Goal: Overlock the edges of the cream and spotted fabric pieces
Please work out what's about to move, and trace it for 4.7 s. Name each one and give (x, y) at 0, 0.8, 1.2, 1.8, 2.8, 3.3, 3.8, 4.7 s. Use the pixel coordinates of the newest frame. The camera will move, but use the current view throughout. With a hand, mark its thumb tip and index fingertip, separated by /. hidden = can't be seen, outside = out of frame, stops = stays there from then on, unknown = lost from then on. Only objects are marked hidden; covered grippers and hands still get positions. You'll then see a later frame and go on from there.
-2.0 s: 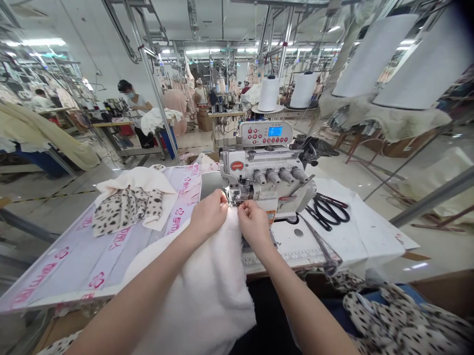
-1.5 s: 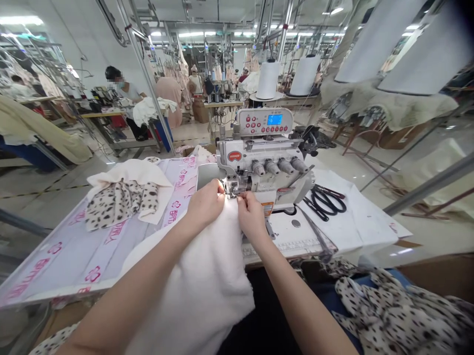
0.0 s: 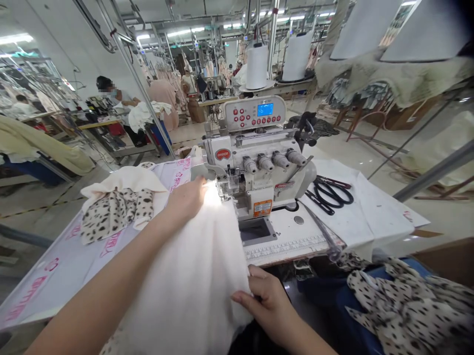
cream fleece piece with spotted fabric inside: (194, 271) (188, 253) (185, 250) (174, 241) (155, 233) (176, 247) (183, 262) (192, 255)
left hand: (205, 187)/(203, 187) (200, 160)/(198, 159) (195, 157)/(192, 147) (128, 219)/(129, 213) (170, 290)/(170, 280) (186, 298)/(190, 288) (160, 299)/(172, 295) (206, 331)/(227, 325)
right hand: (235, 293)/(253, 311) (230, 254)/(247, 269) (229, 239)/(232, 233) (190, 305)/(184, 284) (160, 262)/(156, 252) (200, 348)/(200, 330) (227, 353)/(227, 354) (226, 333)/(220, 336)

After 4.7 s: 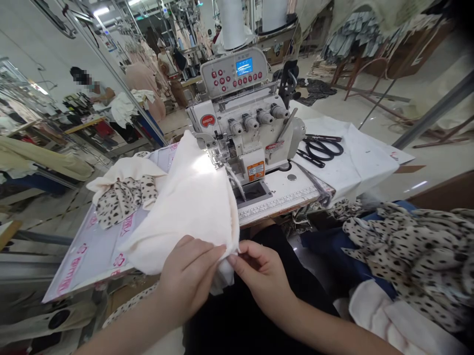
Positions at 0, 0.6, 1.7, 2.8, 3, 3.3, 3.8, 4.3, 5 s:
cream fleece piece with spotted fabric inside: (193, 209) (189, 207) (194, 209) (187, 178) (189, 169) (194, 188) (175, 168) (164, 177) (185, 201)
left hand: (214, 259)/(228, 250) (220, 259)/(230, 253) (180, 187)/(174, 183) (204, 196)/(212, 182) (209, 201)/(211, 201) (184, 213)/(196, 200) (179, 185)/(194, 183) (195, 184)/(199, 186) (175, 163)/(176, 162)
right hand: (229, 257)/(226, 261) (258, 247)/(229, 259) (250, 226)/(234, 232) (217, 199)/(216, 206) (225, 198)/(224, 206) (240, 195)/(232, 204) (238, 183)/(223, 187) (229, 175)/(223, 174) (249, 204)/(243, 199)

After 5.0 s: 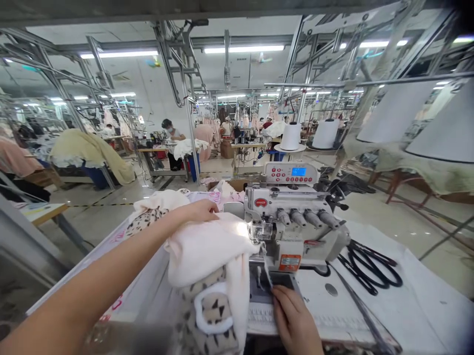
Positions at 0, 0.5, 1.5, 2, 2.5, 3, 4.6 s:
cream fleece piece with spotted fabric inside: (211, 261) (219, 280) (216, 270) (214, 279) (196, 279) (207, 284) (211, 291)
left hand: (218, 219)/(217, 217) (219, 246)/(218, 247) (203, 264)/(202, 239) (195, 222)/(193, 205) (191, 210)/(184, 210) (184, 255)/(188, 251) unknown
right hand: (278, 303)/(271, 292) (272, 299)/(265, 293) (227, 297)/(234, 280) (232, 325)/(228, 310) (224, 334)/(222, 313) (233, 341)/(228, 316) (259, 318)/(253, 333)

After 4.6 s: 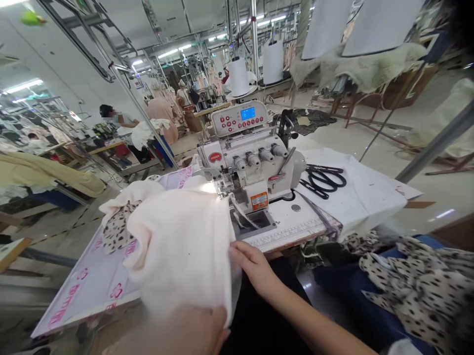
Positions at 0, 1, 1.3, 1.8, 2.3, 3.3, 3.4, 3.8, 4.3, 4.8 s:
cream fleece piece with spotted fabric inside: (185, 251) (197, 245) (195, 247) (198, 243) (196, 240) (195, 248) (193, 253) (187, 266) stops
right hand: (232, 253)/(231, 264) (242, 255)/(256, 266) (241, 252)/(255, 263) (237, 241)/(247, 254) (231, 227)/(243, 238) outside/(230, 354) outside outside outside outside

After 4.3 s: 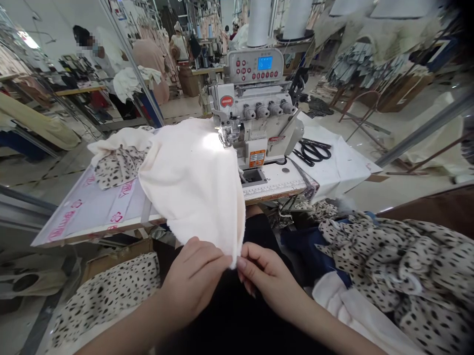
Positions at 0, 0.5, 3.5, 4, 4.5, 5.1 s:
cream fleece piece with spotted fabric inside: (196, 185) (197, 184) (190, 147) (180, 132) (177, 136) (173, 132)
right hand: (236, 259)/(241, 274) (244, 248)/(244, 278) (248, 188)/(241, 196) (240, 164)/(231, 171) (234, 152)/(228, 153) (233, 155)/(228, 159)

